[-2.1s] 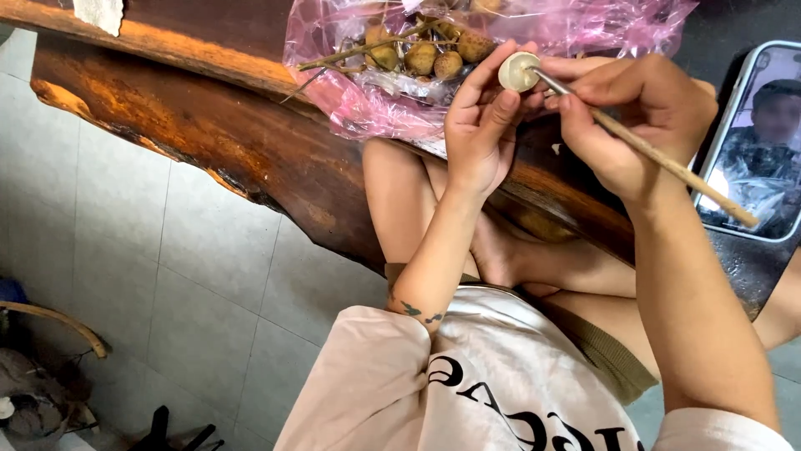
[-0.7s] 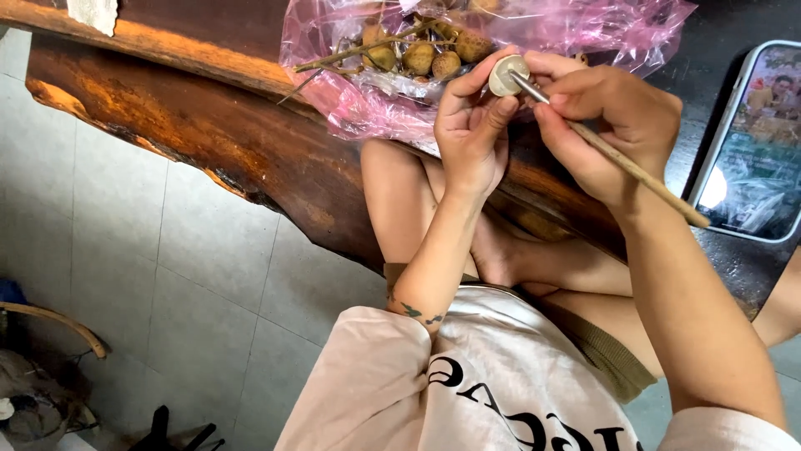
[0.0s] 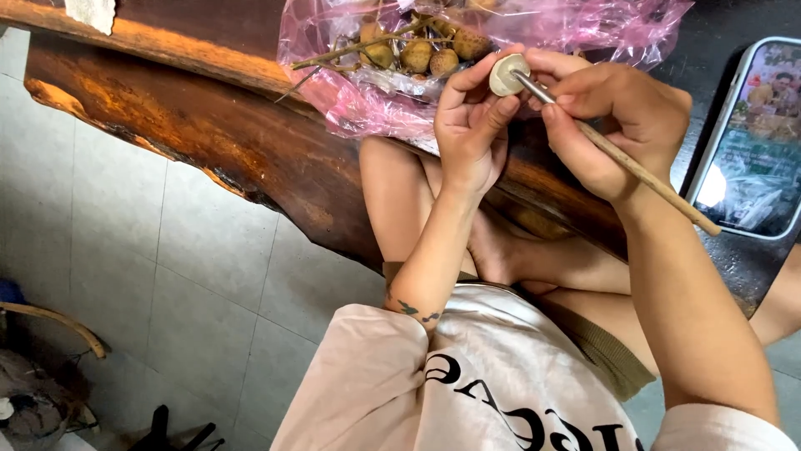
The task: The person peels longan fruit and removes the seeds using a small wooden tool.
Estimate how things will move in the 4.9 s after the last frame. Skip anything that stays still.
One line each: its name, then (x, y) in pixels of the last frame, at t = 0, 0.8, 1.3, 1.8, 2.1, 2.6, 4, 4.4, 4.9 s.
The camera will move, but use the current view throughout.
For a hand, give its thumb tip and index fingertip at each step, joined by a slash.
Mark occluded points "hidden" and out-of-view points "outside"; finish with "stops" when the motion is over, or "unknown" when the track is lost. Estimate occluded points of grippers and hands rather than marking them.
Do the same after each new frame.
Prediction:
wooden tool with metal tip: (615, 152) (620, 152) (577, 165) (580, 161) (594, 150) (623, 144) (647, 129) (649, 133) (663, 123)
left hand: (509, 104)/(493, 70) (494, 98)/(497, 58) (498, 101)/(493, 66) (498, 102)/(487, 75) (492, 92)/(499, 54) (490, 93)/(501, 60) (500, 98)/(507, 63) (506, 100)/(510, 67) (515, 105)/(502, 74)
right hand: (548, 99)/(575, 108) (552, 98)/(576, 107) (526, 105)/(548, 121) (523, 104)/(548, 115) (537, 101)/(558, 108) (547, 99)/(573, 106) (555, 91)/(579, 101) (558, 94)/(582, 100) (564, 86)/(597, 92)

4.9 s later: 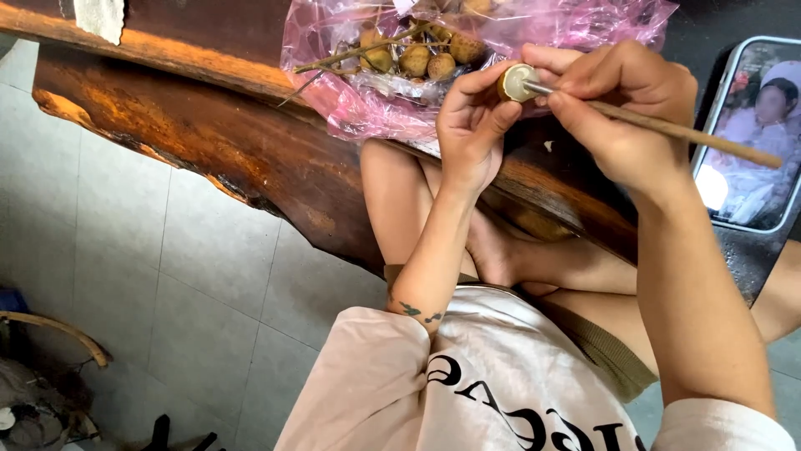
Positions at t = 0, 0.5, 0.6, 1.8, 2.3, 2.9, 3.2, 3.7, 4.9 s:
wooden tool with metal tip: (652, 124) (655, 118) (656, 118) (657, 112) (647, 116) (637, 128) (612, 151) (621, 144) (607, 139)
left hand: (511, 110)/(497, 80) (502, 104)/(510, 68) (506, 108)/(506, 70) (493, 101)/(509, 69) (486, 102)/(503, 73) (492, 89)/(513, 65) (500, 91)/(508, 65) (499, 92)/(507, 64) (489, 87)/(506, 62)
right hand: (556, 90)/(588, 96) (552, 94)/(580, 99) (552, 92)/(583, 99) (550, 93)/(584, 102) (544, 91)/(572, 97) (548, 81)/(570, 98) (543, 87)/(552, 105) (549, 75)/(569, 109) (539, 86)/(550, 107)

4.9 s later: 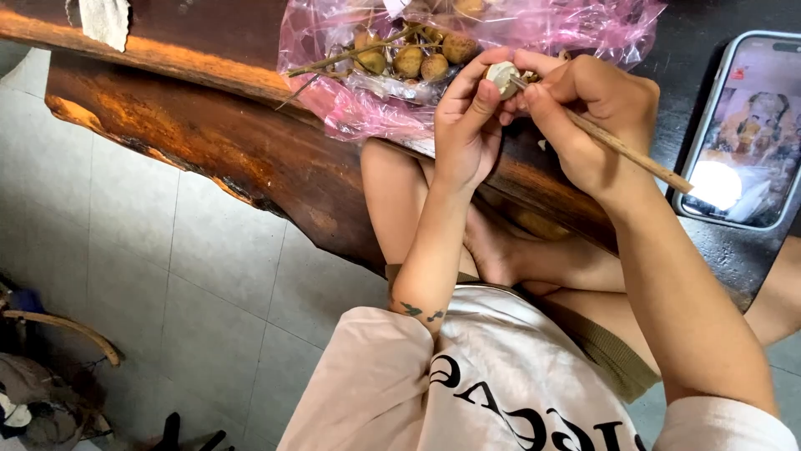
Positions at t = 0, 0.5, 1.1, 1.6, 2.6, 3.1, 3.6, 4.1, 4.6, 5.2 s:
partly peeled longan: (503, 80) (501, 79) (501, 80) (502, 80) (511, 82) (514, 88) (520, 88) (518, 88) (514, 88) (480, 71)
wooden tool with metal tip: (602, 135) (599, 137) (597, 138) (603, 135) (618, 124) (649, 100) (649, 107) (662, 85) (656, 84) (669, 69)
left hand: (485, 85)/(502, 60) (480, 84)/(499, 57) (478, 81)/(498, 53) (479, 80)/(501, 53) (493, 79)/(517, 53) (492, 81)/(517, 67) (499, 83)/(526, 59) (497, 81)/(521, 62) (494, 80)/(519, 61) (455, 67)/(479, 42)
right hand: (533, 83)/(544, 104) (532, 83)/(547, 103) (533, 86)/(547, 105) (536, 85)/(550, 104) (535, 95)/(554, 101) (547, 90)/(583, 103) (547, 94)/(577, 100) (564, 82)/(595, 87) (565, 83)/(601, 98) (592, 51)/(625, 60)

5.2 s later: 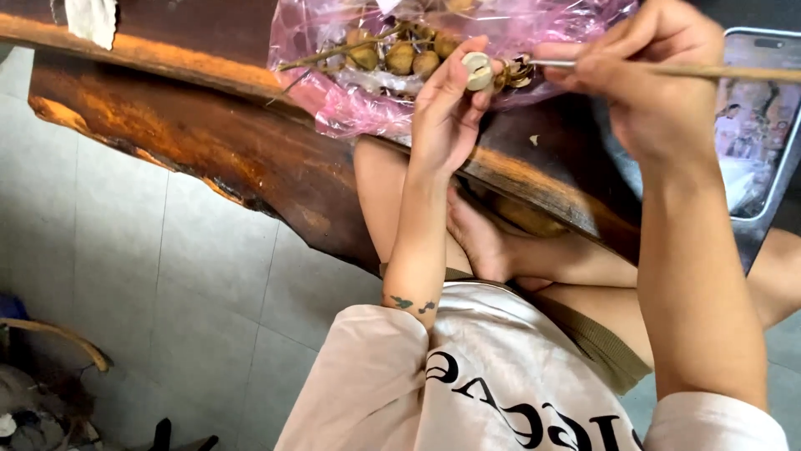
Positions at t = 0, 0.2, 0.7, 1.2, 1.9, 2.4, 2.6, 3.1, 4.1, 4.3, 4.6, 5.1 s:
partly peeled longan: (477, 71) (483, 74) (498, 80) (501, 70) (505, 75) (502, 78) (497, 77) (500, 70) (523, 78) (523, 81) (528, 88) (526, 88)
wooden tool with metal tip: (665, 69) (623, 95) (629, 92) (566, 117) (562, 121) (574, 115) (582, 100) (649, 96) (661, 87) (659, 96) (670, 87) (667, 78)
left hand: (452, 67)/(476, 42) (463, 69)/(487, 42) (476, 75)/(500, 41) (471, 69)/(498, 34) (484, 75)/(500, 43) (476, 74)/(501, 44) (470, 72)/(496, 35) (496, 90)/(496, 37) (523, 101)/(520, 54) (520, 100)/(521, 57) (529, 107)/(537, 57) (517, 102)/(527, 69)
right hand: (589, 51)/(621, 59) (542, 87)/(572, 82) (543, 93)/(563, 87) (538, 81)/(535, 68) (533, 92)/(538, 80) (537, 74)/(548, 73) (565, 70)/(553, 49) (553, 73)/(580, 70) (553, 85)/(568, 83) (552, 85)/(569, 80) (559, 88)/(577, 85) (580, 81)/(606, 77)

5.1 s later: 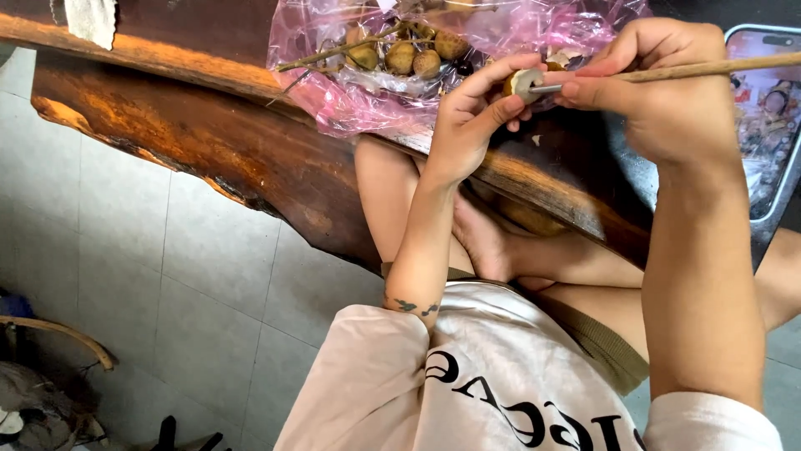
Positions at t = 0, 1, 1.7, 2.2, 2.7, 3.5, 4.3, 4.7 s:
partly peeled longan: (524, 85) (501, 72) (505, 76) (514, 85) stops
wooden tool with metal tip: (667, 74) (597, 106) (568, 119) (598, 95) (614, 99) (621, 101) (607, 104) (611, 103)
left hand: (516, 99)/(525, 66) (504, 102)/(495, 47) (510, 102)/(497, 52) (511, 106)/(516, 69) (507, 101)/(506, 64) (501, 99)/(507, 66) (507, 100)/(515, 71) (500, 96)/(505, 64)
right hand: (579, 78)/(605, 74) (537, 70)/(532, 53) (533, 77)/(539, 72) (553, 58)/(558, 52) (536, 69)/(532, 57) (539, 74)/(538, 66) (550, 66)/(559, 66) (542, 68)/(535, 59)

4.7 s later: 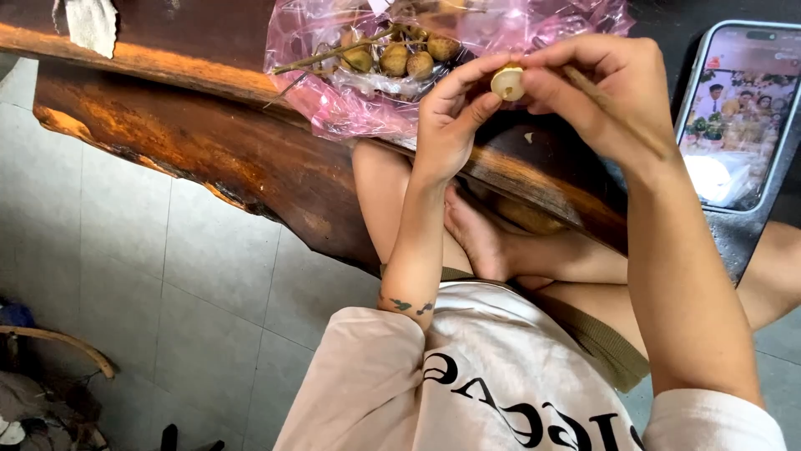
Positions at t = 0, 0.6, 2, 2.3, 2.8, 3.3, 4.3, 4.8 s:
partly peeled longan: (509, 83) (516, 90) (509, 85) (518, 95) (486, 74) (469, 57) (472, 52) (474, 50)
wooden tool with metal tip: (605, 103) (610, 106) (561, 116) (594, 99) (591, 86) (556, 102) (557, 88) (560, 91)
left hand: (495, 97)/(500, 65) (502, 104)/(508, 72) (503, 99)/(492, 89) (505, 108)/(500, 96) (466, 89)/(463, 63) (457, 74)/(448, 50) (457, 72)/(451, 48) (458, 70)/(456, 40)
right hand: (535, 69)/(529, 60) (536, 77)/(536, 76) (522, 82)/(531, 75) (540, 65)/(543, 59) (533, 51)/(534, 33) (538, 71)/(527, 48) (537, 55)/(545, 48) (531, 54)/(538, 47)

